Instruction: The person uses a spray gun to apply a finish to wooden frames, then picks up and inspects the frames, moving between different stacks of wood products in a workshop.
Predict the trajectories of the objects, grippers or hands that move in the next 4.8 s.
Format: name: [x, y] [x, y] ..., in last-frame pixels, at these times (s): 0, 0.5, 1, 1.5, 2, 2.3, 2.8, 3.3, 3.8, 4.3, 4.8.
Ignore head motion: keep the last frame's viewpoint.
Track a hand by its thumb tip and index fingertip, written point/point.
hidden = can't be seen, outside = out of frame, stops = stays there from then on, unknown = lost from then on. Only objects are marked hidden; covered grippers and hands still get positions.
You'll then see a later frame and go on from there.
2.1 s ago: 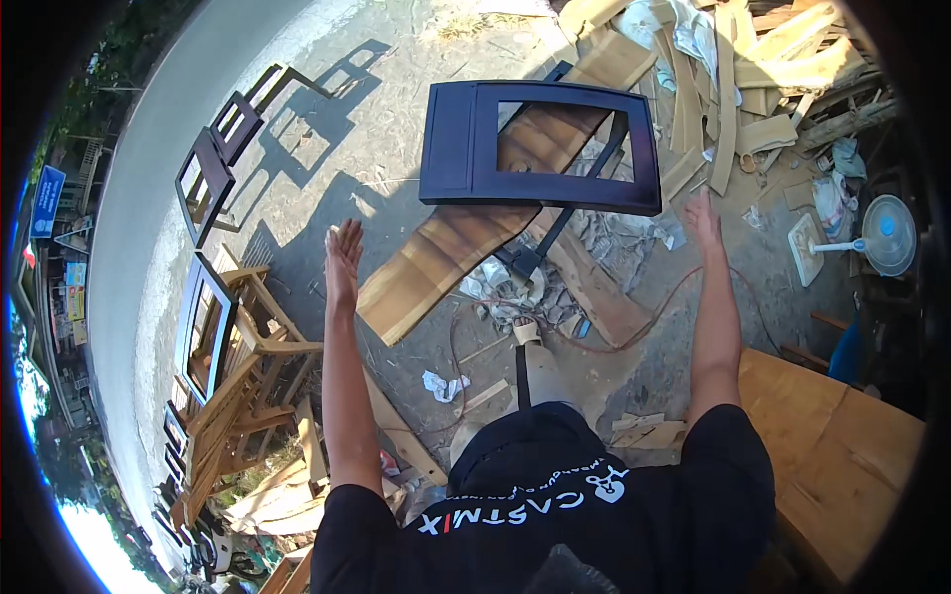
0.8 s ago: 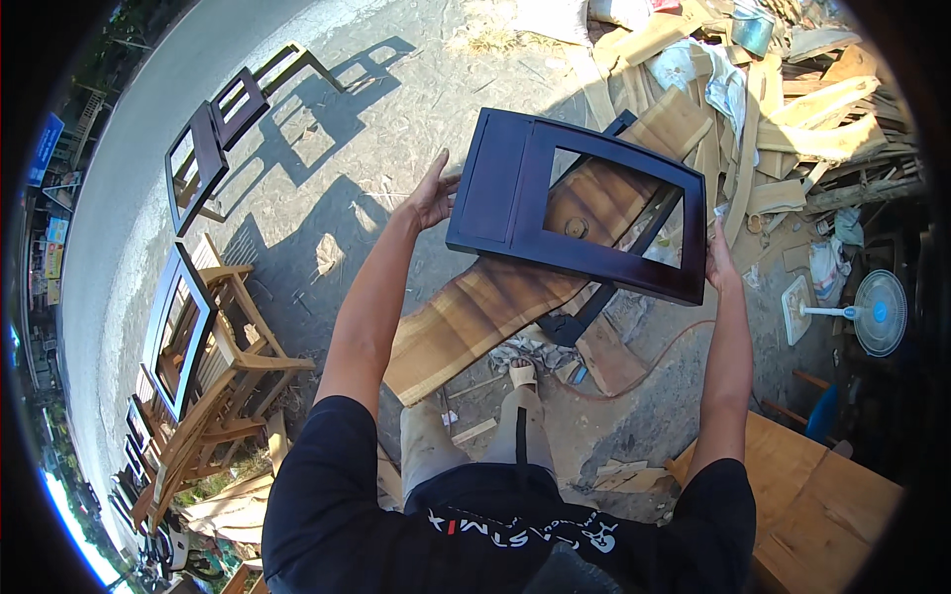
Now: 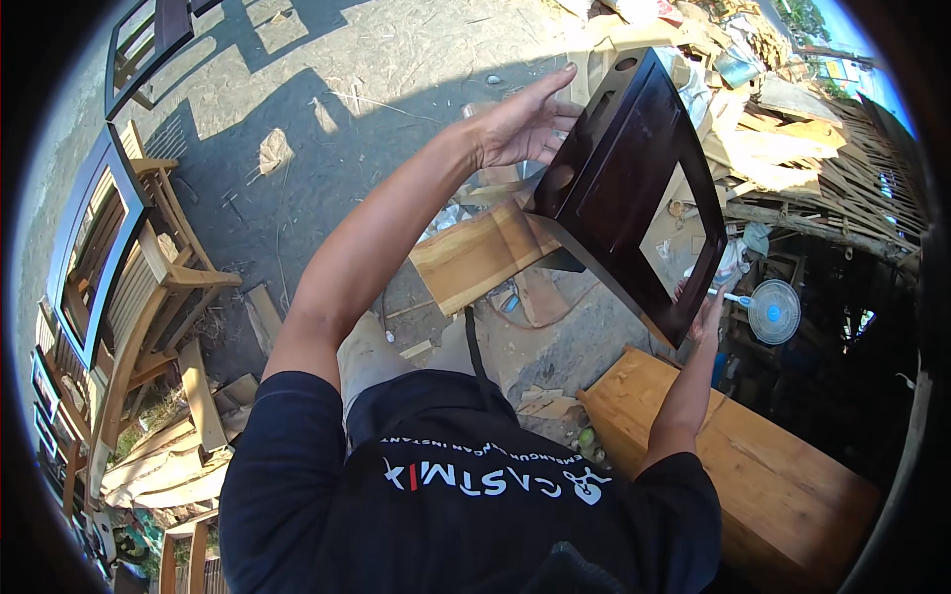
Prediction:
dark purple wooden frame with window opening: [639, 200] [640, 265] [608, 237] [588, 148] outside outside outside outside outside outside outside
left hand: [570, 70]/[594, 122] [535, 103]/[583, 187] [404, 54]/[510, 145] outside/[457, 55] unknown
right hand: [729, 285]/[687, 279] [705, 367]/[659, 351] [705, 334]/[654, 315] [715, 249]/[656, 238] [690, 88]/[631, 93] outside outside unknown

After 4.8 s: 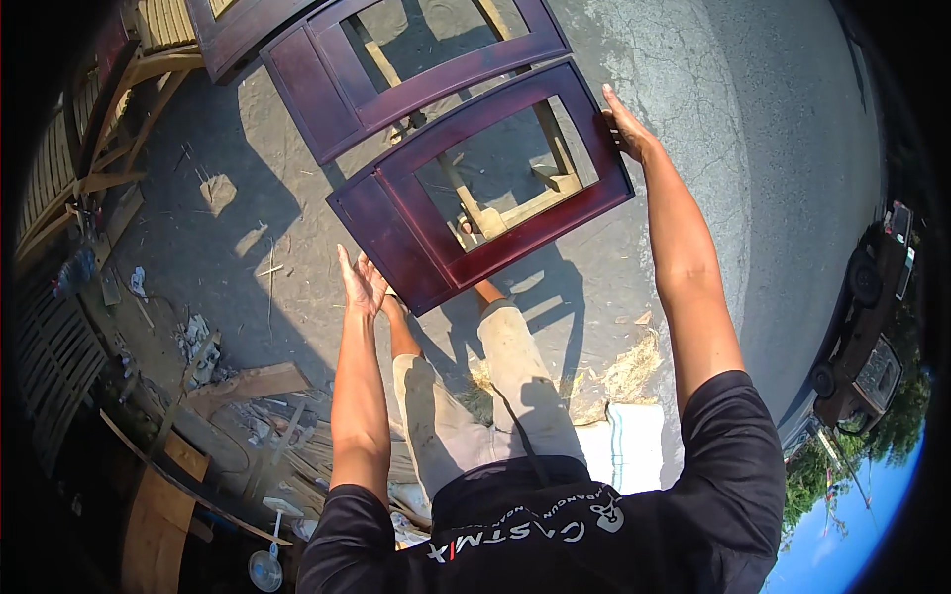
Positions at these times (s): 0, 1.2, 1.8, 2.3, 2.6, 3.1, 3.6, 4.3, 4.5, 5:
dark purple wooden frame with window opening: [484, 184] [475, 177] [477, 169] [477, 170] [478, 173] [472, 166] [481, 172] stops
left hand: [338, 246]/[379, 240] [333, 233]/[375, 226] [338, 222]/[377, 217] [338, 217]/[377, 212] [340, 212]/[376, 211] [329, 215]/[365, 212] [290, 173]/[318, 166] [240, 328]/[263, 322] [93, 511]/[108, 496] unknown
right hand: [608, 87]/[601, 117] [611, 92]/[604, 115] [614, 89]/[610, 112] [617, 92]/[605, 125] [621, 92]/[607, 123] [612, 82]/[603, 107] [628, 54]/[623, 68] [584, 317]/[586, 322] [495, 341]/[506, 343] [329, 275]/[351, 269]

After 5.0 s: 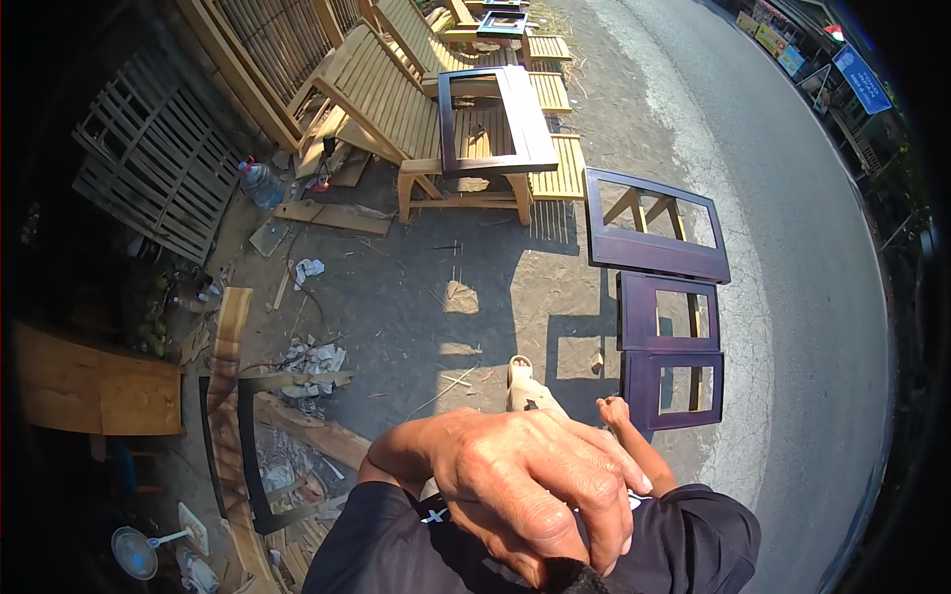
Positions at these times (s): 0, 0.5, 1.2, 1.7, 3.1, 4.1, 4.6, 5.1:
left hand: outside/[558, 568] [394, 343]/[395, 355] [394, 196]/[391, 206] [407, 242]/[405, 244] [517, 515]/[518, 507] unknown
right hand: [599, 399]/[604, 404] [551, 323]/[555, 333] [484, 350]/[484, 359] [411, 381]/[402, 386] [384, 434]/[379, 424] [453, 593]/[446, 591] outside [630, 587]/[628, 587]

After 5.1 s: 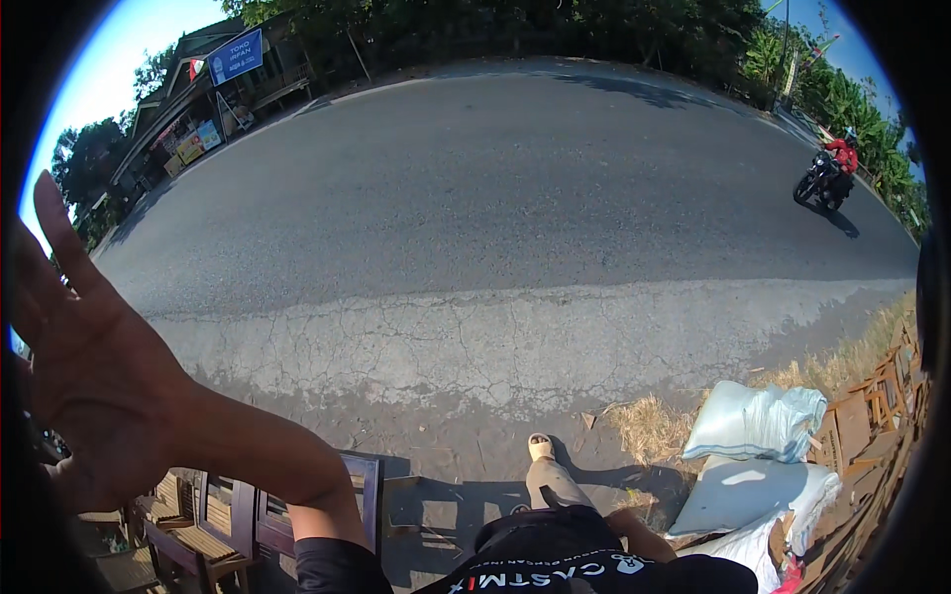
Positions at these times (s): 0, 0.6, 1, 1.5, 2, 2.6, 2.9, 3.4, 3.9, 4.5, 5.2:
dark purple wooden frame with electronics compartment: [107, 501] [107, 501] [107, 501] [107, 501] [107, 501] [107, 501] [107, 501] [107, 501] [107, 501] [112, 504] [71, 482]
right hand: [601, 528]/[605, 523] [529, 323]/[538, 324] [354, 296]/[357, 297] [328, 308]/[334, 308] [173, 323]/[176, 323] [186, 335]/[191, 334] [127, 367]/[130, 365] [100, 417]/[106, 418] [98, 476]/[102, 476] [100, 492]/[107, 491] [67, 481]/[70, 487]

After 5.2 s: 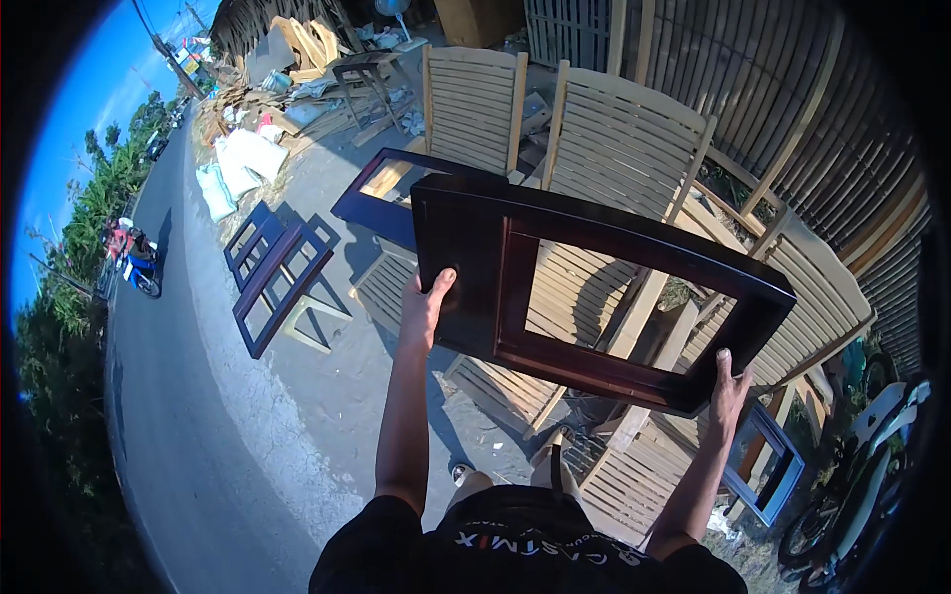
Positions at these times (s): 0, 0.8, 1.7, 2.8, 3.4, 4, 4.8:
dark purple wooden frame with electronics compartment: [587, 297] [276, 417] [189, 396] [128, 295] [138, 257] [173, 216] [214, 166]
left hand: [454, 272]/[450, 264] [268, 438]/[289, 431] [242, 423]/[256, 419] [140, 318]/[141, 319] [125, 273]/[128, 271] [165, 223]/[168, 223] [213, 156]/[218, 158]
right hand: [723, 351]/[733, 345] [249, 363]/[244, 364] [140, 375]/[150, 388] [119, 277]/[122, 283] [160, 238]/[165, 248] [180, 213]/[189, 215] [213, 164]/[221, 170]

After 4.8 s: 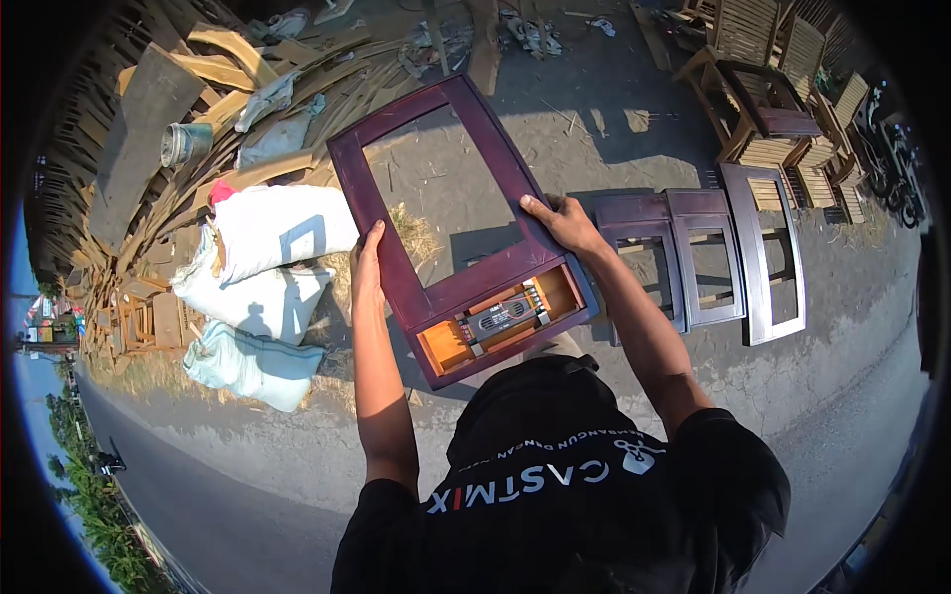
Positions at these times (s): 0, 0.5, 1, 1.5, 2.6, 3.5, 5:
dark purple wooden frame with electronics compartment: [461, 230] [484, 105] outside outside outside outside outside
left hand: [380, 224]/[386, 227] [429, 111]/[429, 119] outside outside outside outside outside
right hand: [524, 200]/[532, 211] [534, 78]/[546, 92] outside/[541, 3] outside outside outside [684, 38]/[686, 42]

